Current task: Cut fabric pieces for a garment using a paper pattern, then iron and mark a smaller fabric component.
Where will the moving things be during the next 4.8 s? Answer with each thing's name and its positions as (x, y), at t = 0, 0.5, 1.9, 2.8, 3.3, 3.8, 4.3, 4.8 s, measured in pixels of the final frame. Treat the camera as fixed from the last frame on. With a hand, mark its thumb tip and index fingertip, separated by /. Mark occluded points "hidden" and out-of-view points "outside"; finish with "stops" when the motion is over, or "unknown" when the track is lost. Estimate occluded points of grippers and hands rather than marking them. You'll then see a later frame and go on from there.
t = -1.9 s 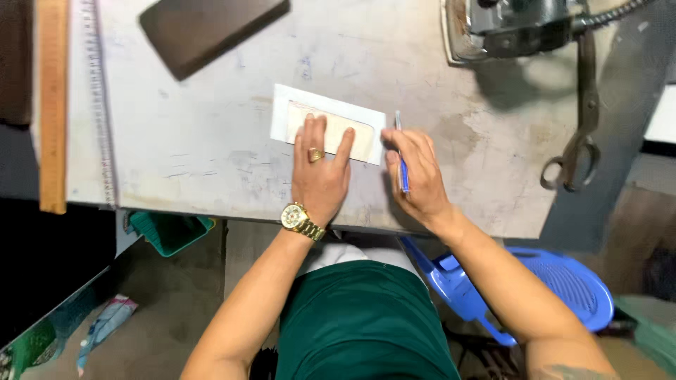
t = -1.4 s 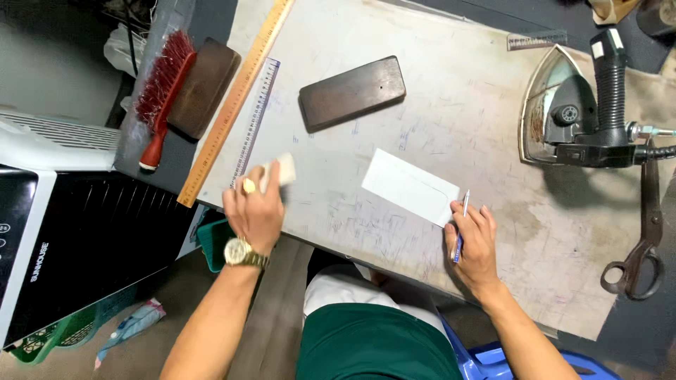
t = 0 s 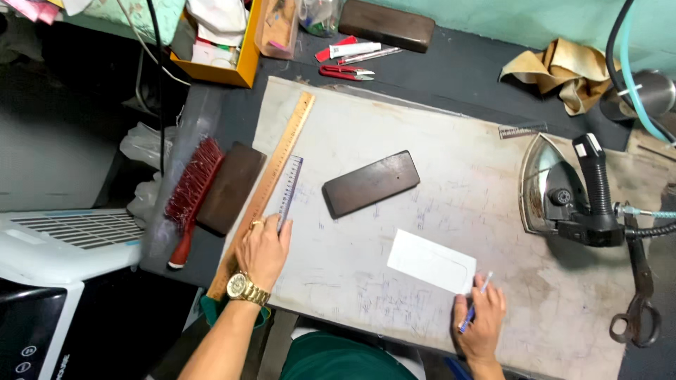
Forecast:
blue ballpoint pen: (474, 304) (497, 317) (483, 318) (511, 317) (501, 304) (492, 318) (494, 317) (503, 346)
clear plastic ruler: (282, 214) (270, 225) (458, 284) (459, 283) (460, 283) (459, 283) (459, 285) (455, 287)
left hand: (290, 222)/(277, 214) (275, 230)/(266, 227) (458, 314)/(471, 277) (459, 313)/(472, 277) (461, 313)/(471, 276) (460, 312)/(470, 275) (460, 313)/(470, 275) (453, 312)/(469, 280)
right hand: (459, 298)/(469, 292) (485, 310)/(489, 303) (473, 309)/(470, 304) (499, 306)/(495, 298) (486, 292)/(486, 288) (479, 309)/(471, 300) (480, 309)/(472, 305) (486, 331)/(481, 327)

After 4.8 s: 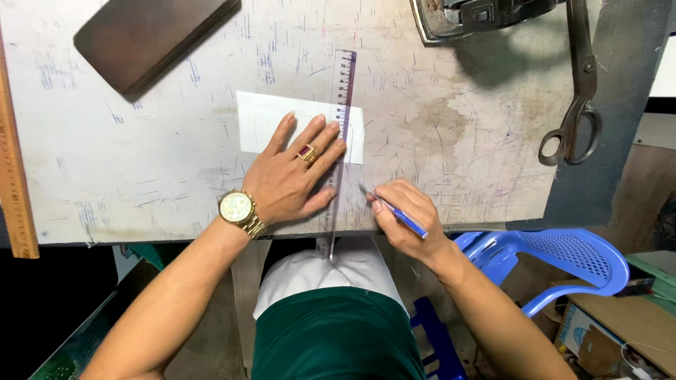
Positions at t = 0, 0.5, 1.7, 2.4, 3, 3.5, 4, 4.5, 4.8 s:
blue ballpoint pen: (395, 212) (361, 196) (386, 182) (384, 176) (367, 177) (364, 175) (360, 176) (330, 227) (330, 224)
clear plastic ruler: (339, 155) (157, 155) (194, 92) stops
long wooden ruler: (11, 164) (11, 164) (285, 270) (294, 268) (281, 280) (281, 281) (166, 279) (167, 140) (195, 135)
left hand: (337, 188)/(348, 140) (157, 169)/(162, 156) (303, 249)/(288, 227) (305, 244)/(297, 222) (307, 243)/(297, 220) (306, 243)/(298, 220) (184, 232)/(171, 207) (212, 134)/(220, 124) (218, 126)/(226, 118)
right hand: (373, 200)/(367, 197) (348, 187)/(345, 172) (369, 171)/(365, 174) (362, 168)/(364, 169) (346, 171)/(346, 167) (345, 168)/(343, 165) (339, 173)/(335, 166) (315, 204)/(315, 202) (319, 201)/(321, 201)

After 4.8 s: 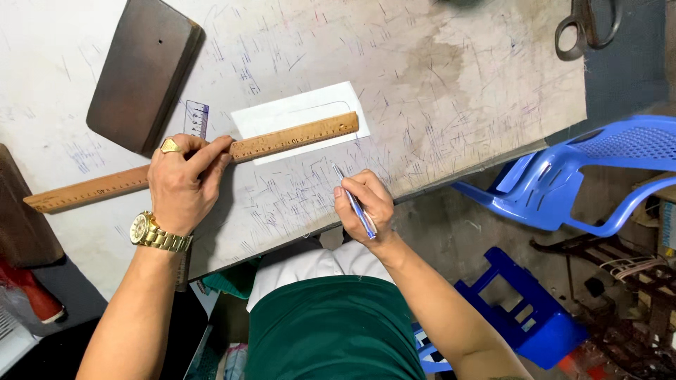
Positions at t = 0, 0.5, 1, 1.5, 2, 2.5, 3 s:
blue ballpoint pen: (356, 204) (359, 201) (360, 202) (360, 199) (289, 191) (287, 189) (294, 166)
long wooden ruler: (193, 163) (197, 163) (198, 164) (194, 165) (178, 169) (171, 170) (34, 159)
left hand: (225, 152)/(230, 142) (224, 153)/(226, 143) (222, 155)/(226, 144) (225, 154)/(227, 144) (219, 156)/(222, 146) (216, 156)/(218, 144) (27, 159)/(0, 137)
right hand: (339, 186)/(340, 185) (341, 187)/(341, 184) (341, 188)/(342, 184) (342, 183)/(338, 184) (274, 179)/(274, 179) (273, 177)/(271, 177) (270, 160)/(272, 167)

